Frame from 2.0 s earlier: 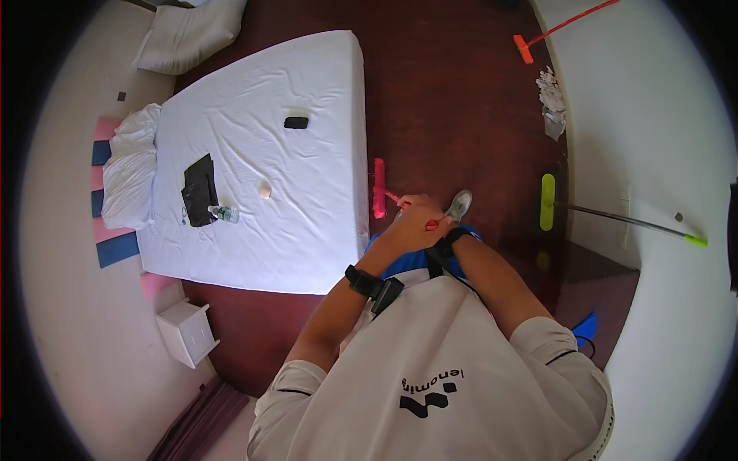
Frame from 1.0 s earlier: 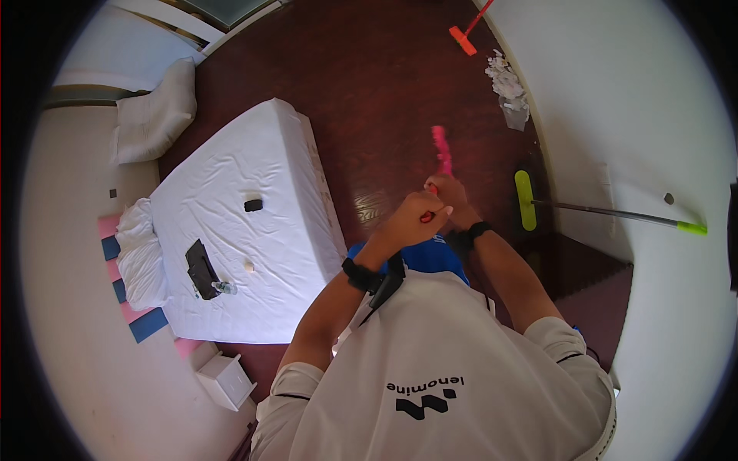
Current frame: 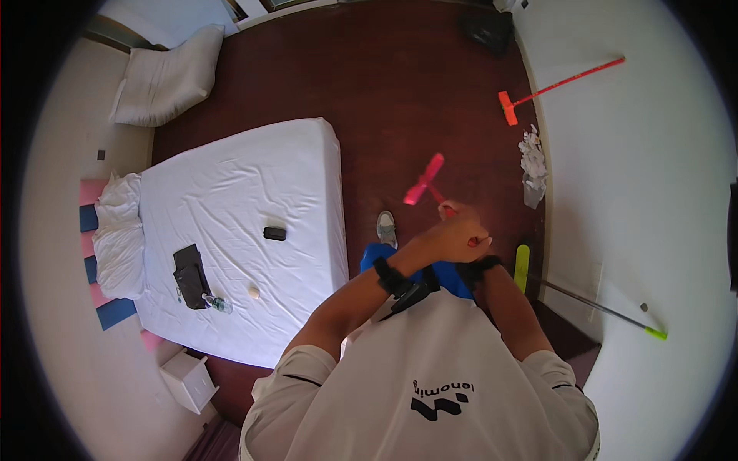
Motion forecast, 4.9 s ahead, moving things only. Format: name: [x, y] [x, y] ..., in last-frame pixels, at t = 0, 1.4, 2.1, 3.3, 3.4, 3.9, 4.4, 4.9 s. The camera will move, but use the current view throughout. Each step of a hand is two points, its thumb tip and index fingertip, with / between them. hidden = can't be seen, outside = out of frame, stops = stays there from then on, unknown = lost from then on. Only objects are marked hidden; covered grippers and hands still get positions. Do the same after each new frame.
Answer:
pink broom with red handle: [439, 198] [399, 103] [380, 59] outside outside outside outside outside
left hand: [496, 242]/[480, 242] [452, 102]/[441, 107] [418, 45]/[410, 55] outside outside outside outside outside
right hand: [449, 216]/[449, 211] [408, 126]/[409, 122] [392, 68]/[395, 67] [338, 6]/[336, 4] [345, 10]/[344, 8] [380, 6]/[380, 5] outside outside

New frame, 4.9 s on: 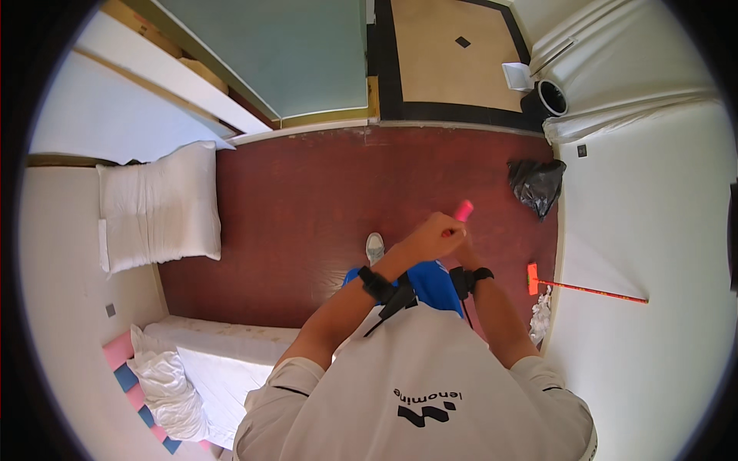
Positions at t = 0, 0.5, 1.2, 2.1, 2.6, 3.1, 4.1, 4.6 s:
pink broom with red handle: [460, 217] [445, 160] [469, 147] [436, 227] [464, 277] [491, 311] [539, 372] [471, 434]
left hand: [468, 232]/[457, 239] [474, 182]/[464, 184] [462, 161]/[454, 157] [396, 211]/[398, 199] [445, 270]/[446, 259] [488, 324]/[486, 312] [525, 390]/[529, 383] [484, 439]/[485, 437]
right hand: [438, 229]/[442, 222] [437, 181]/[437, 175] [447, 163]/[452, 162] [406, 213]/[415, 216] [439, 252]/[445, 253] [473, 290]/[473, 290] [523, 349]/[525, 349] [471, 413]/[468, 413]

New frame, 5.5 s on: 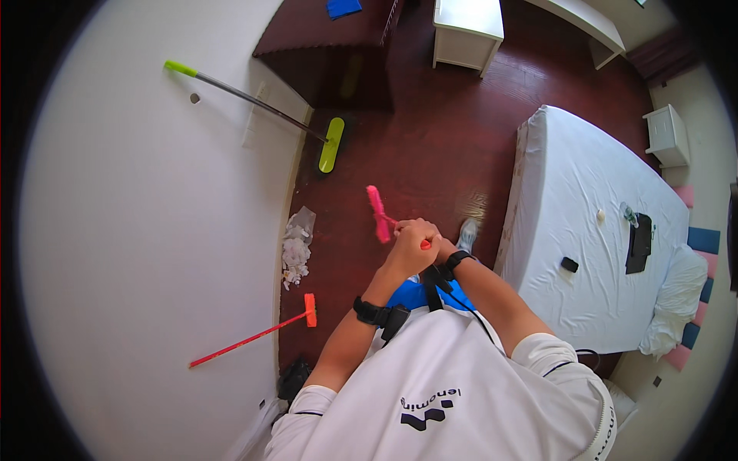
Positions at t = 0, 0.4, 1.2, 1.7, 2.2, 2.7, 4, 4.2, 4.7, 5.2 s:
pink broom with red handle: [391, 221] [454, 162] [533, 116] [504, 59] [530, 44] [579, 68] [621, 89] [634, 100] [656, 121] [674, 131]
left hand: [444, 234]/[435, 242] [480, 184]/[473, 191] [543, 123]/[535, 126] [541, 59]/[538, 63] [536, 39]/[531, 41] [582, 57]/[578, 57] [614, 68]/[612, 66] [630, 81]/[627, 79] [659, 108]/[656, 105] [681, 123]/[678, 120]
right hand: [404, 237]/[406, 234] [446, 192]/[444, 187] [517, 137]/[518, 135] [507, 91]/[508, 89] [513, 63]/[514, 64] [563, 80]/[564, 82] [600, 92]/[602, 93] [615, 98]/[617, 100] [640, 120]/[641, 121] [661, 130]/[659, 131]

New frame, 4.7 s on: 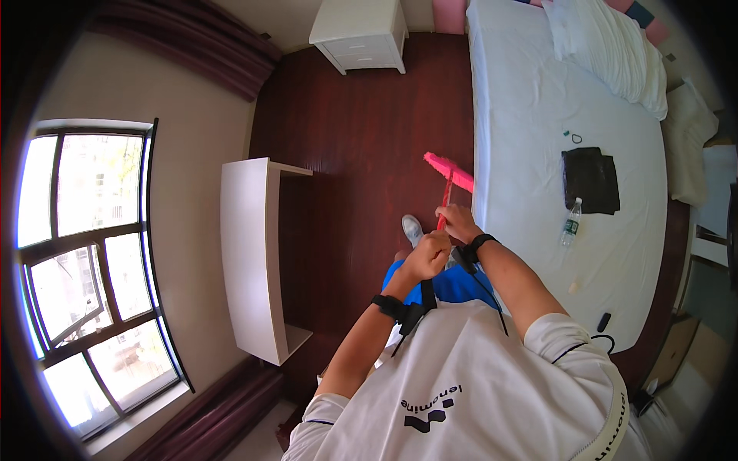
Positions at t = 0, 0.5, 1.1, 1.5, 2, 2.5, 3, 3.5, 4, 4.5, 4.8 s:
pink broom with red handle: [445, 199] [428, 117] [396, 56] [359, 50] [302, 81] [259, 111] [252, 124] [257, 126] [336, 129] [397, 129] [328, 156]
left hand: [450, 255]/[445, 255] [429, 132]/[425, 140] [419, 52]/[419, 58] [367, 26]/[372, 32] [291, 43]/[301, 45] [243, 81]/[245, 86] [231, 93]/[235, 95] [239, 100]/[242, 101] [314, 100]/[322, 98] [345, 85]/[355, 84] [325, 109]/[329, 109]
right hand: [444, 220]/[445, 218] [430, 142]/[432, 144] [410, 77]/[411, 78] [380, 67]/[381, 67] [328, 70]/[330, 71] [272, 110]/[273, 112] [271, 120]/[272, 124] [280, 122]/[280, 126] [356, 122]/[357, 127] [396, 124]/[401, 133] [352, 146]/[346, 156]

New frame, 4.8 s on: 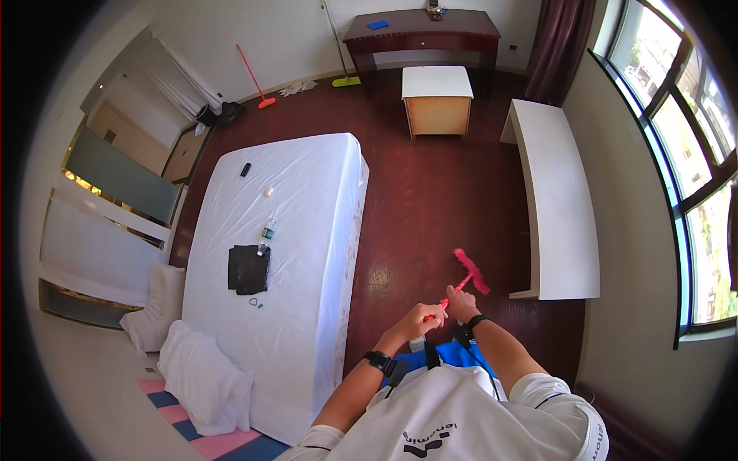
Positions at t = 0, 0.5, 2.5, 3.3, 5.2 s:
pink broom with red handle: [459, 286] [496, 277] [367, 266] [438, 175] [380, 159]
left hand: [445, 323]/[443, 324] [484, 288]/[475, 298] [362, 228]/[361, 241] [434, 177]/[425, 186] [366, 147]/[358, 156]
right hand: [446, 304]/[453, 295] [476, 291]/[479, 290] [375, 265]/[382, 265] [433, 204]/[436, 201] [375, 189]/[376, 189]

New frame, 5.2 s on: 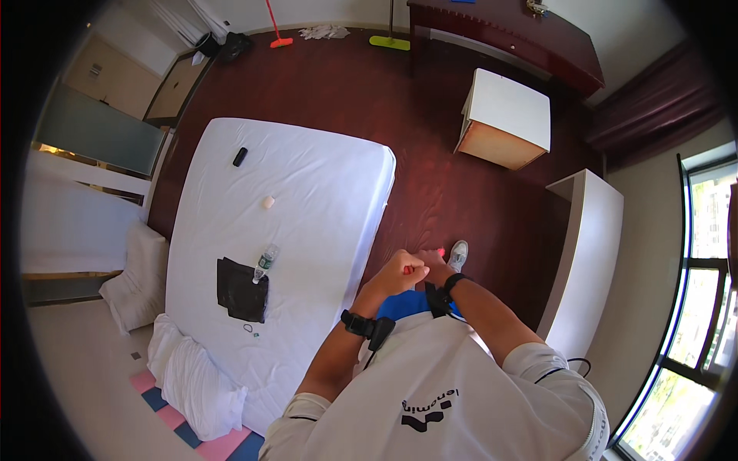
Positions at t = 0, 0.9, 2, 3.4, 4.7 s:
pink broom with red handle: [434, 255] [544, 210] [465, 155] [406, 103] [371, 67]
left hand: [430, 270]/[414, 276] [541, 216]/[528, 225] [530, 162]/[517, 167] [439, 84]/[431, 93] [389, 45]/[384, 51]
right hand: [412, 271]/[413, 266] [517, 226]/[517, 226] [478, 182]/[479, 184] [420, 128]/[417, 127] [385, 90]/[389, 89]

